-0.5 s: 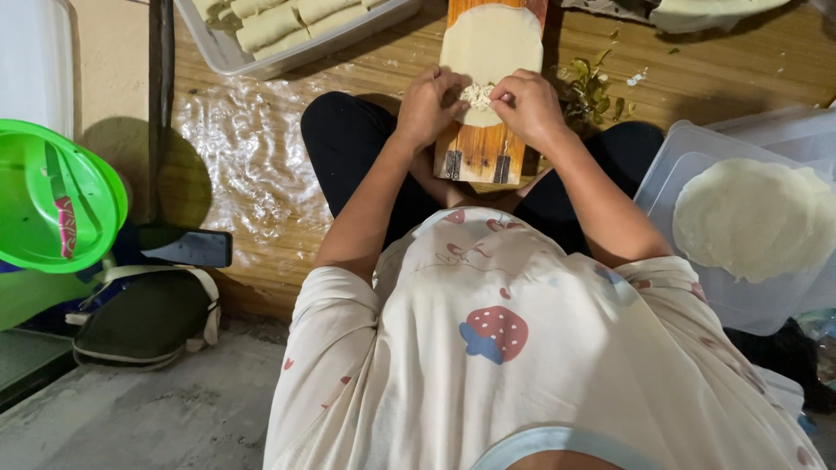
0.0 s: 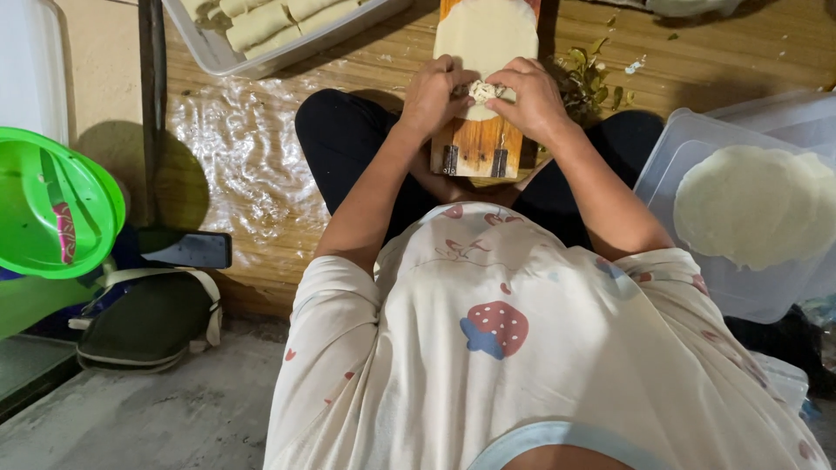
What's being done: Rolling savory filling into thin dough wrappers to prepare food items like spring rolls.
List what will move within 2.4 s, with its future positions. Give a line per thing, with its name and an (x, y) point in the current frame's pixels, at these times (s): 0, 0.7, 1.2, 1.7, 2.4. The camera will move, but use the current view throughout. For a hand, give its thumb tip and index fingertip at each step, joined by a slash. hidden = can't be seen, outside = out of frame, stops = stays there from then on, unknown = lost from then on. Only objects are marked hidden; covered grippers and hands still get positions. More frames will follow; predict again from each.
left hand: (465, 104)/(474, 78) (456, 111)/(459, 101) (477, 110)/(476, 101) (473, 117)/(475, 112) (474, 110)/(470, 70)
right hand: (493, 105)/(490, 84) (493, 97)/(493, 93) (497, 121)/(498, 105) (502, 110)/(501, 107) (497, 104)/(498, 108)

